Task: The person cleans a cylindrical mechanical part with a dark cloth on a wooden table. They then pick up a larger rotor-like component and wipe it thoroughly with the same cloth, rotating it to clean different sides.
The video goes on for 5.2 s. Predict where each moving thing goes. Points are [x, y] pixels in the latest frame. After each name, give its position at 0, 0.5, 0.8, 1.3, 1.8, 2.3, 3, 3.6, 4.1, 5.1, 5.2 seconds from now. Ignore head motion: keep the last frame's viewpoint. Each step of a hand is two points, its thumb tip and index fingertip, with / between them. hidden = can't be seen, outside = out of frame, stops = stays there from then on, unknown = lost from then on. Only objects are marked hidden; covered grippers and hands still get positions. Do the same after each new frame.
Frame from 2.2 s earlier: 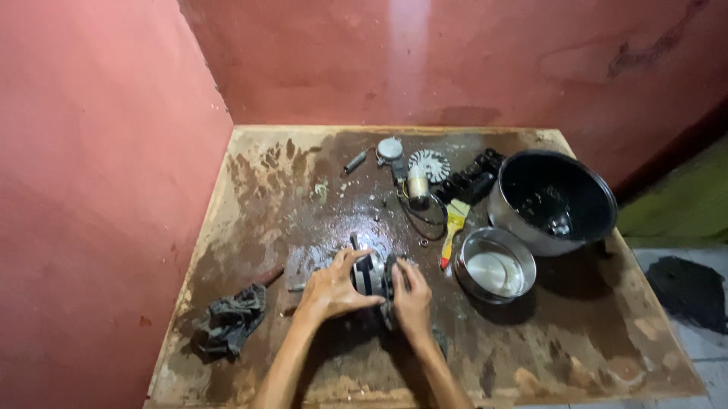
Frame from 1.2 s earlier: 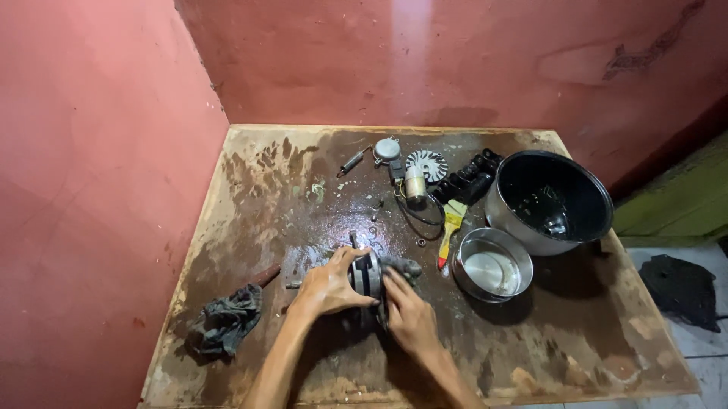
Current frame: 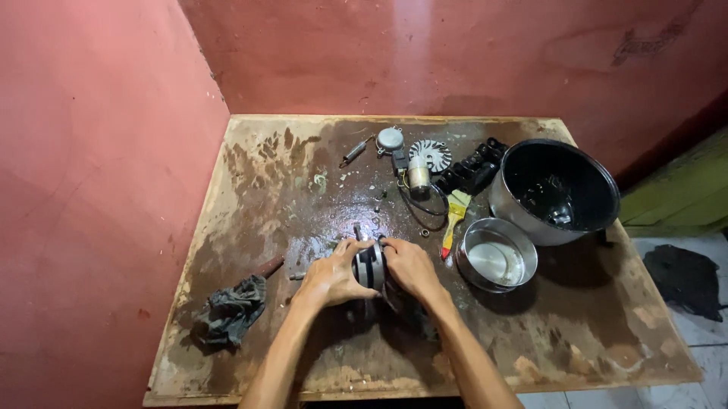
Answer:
dark gray cloth: [398, 300] [389, 310] [382, 312] [379, 310] [375, 317] [377, 316] [382, 318] [384, 323] [386, 326] [381, 318] [387, 317]
right hand: [389, 247]/[382, 243] [390, 296]/[390, 281] [390, 282]/[393, 274] [392, 292]/[409, 288] [387, 295]/[397, 283] [388, 308]/[397, 288] [397, 280]/[402, 248] [390, 280]/[396, 240] [387, 280]/[394, 240] [387, 293]/[389, 253] [392, 279]/[395, 239]

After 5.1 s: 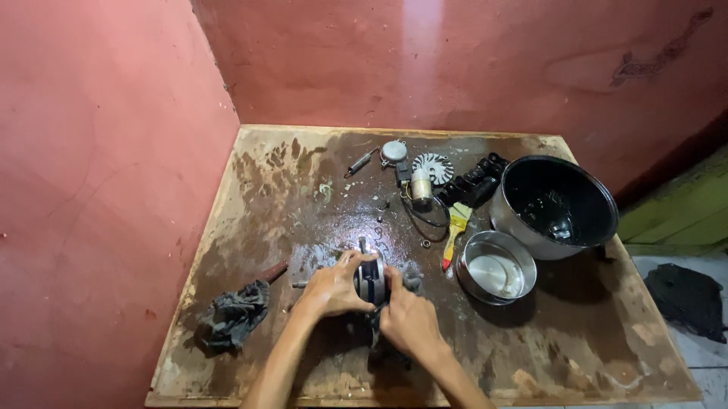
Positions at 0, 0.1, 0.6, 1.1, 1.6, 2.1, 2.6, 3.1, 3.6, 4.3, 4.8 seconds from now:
dark gray cloth: [382, 329] [388, 329] [390, 319] [392, 312] [394, 320] [447, 316] [393, 285] [394, 292] [397, 296] [395, 284] [395, 293]
right hand: [389, 304]/[391, 265] [394, 291]/[398, 252] [403, 294]/[397, 265] [404, 291]/[418, 288] [398, 288]/[403, 286] [464, 293]/[469, 291] [399, 281]/[404, 262] [395, 299]/[390, 278] [391, 296]/[388, 278] [394, 286]/[390, 264] [404, 293]/[394, 272]

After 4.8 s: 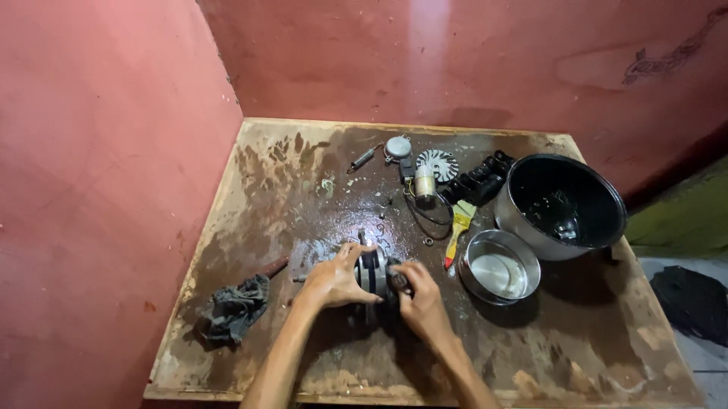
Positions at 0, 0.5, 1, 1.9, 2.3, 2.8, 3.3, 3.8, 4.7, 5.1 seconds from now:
dark gray cloth: [396, 289] [403, 283] [396, 276] [401, 297] [411, 289] [402, 280] [400, 286] [411, 295] [401, 280] [405, 292]
right hand: [405, 289]/[396, 268] [413, 268]/[412, 252] [400, 271]/[396, 254] [410, 287]/[406, 269] [422, 268]/[420, 251] [411, 271]/[406, 254] [407, 285]/[404, 266] [425, 269]/[427, 250] [409, 284]/[403, 259] [421, 282]/[412, 260]

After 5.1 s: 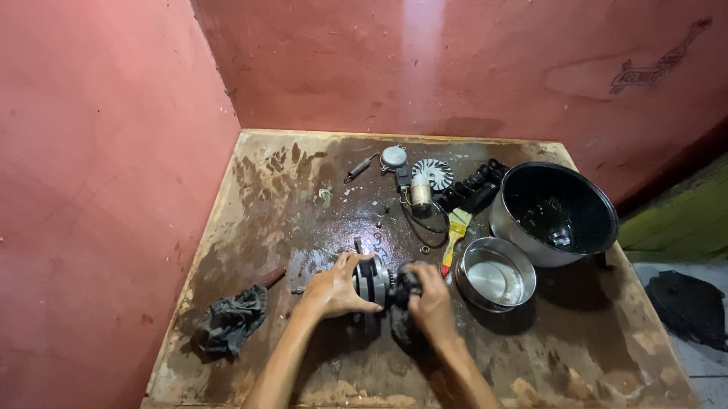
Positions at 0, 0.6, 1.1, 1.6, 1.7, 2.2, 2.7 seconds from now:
dark gray cloth: [403, 300] [395, 289] [393, 297] [395, 314] [400, 311] [394, 299] [416, 288]
right hand: [419, 290]/[410, 268] [398, 279]/[392, 264] [394, 284]/[387, 268] [393, 278]/[393, 265] [400, 274]/[401, 262] [395, 283]/[404, 262] [426, 266]/[444, 254]

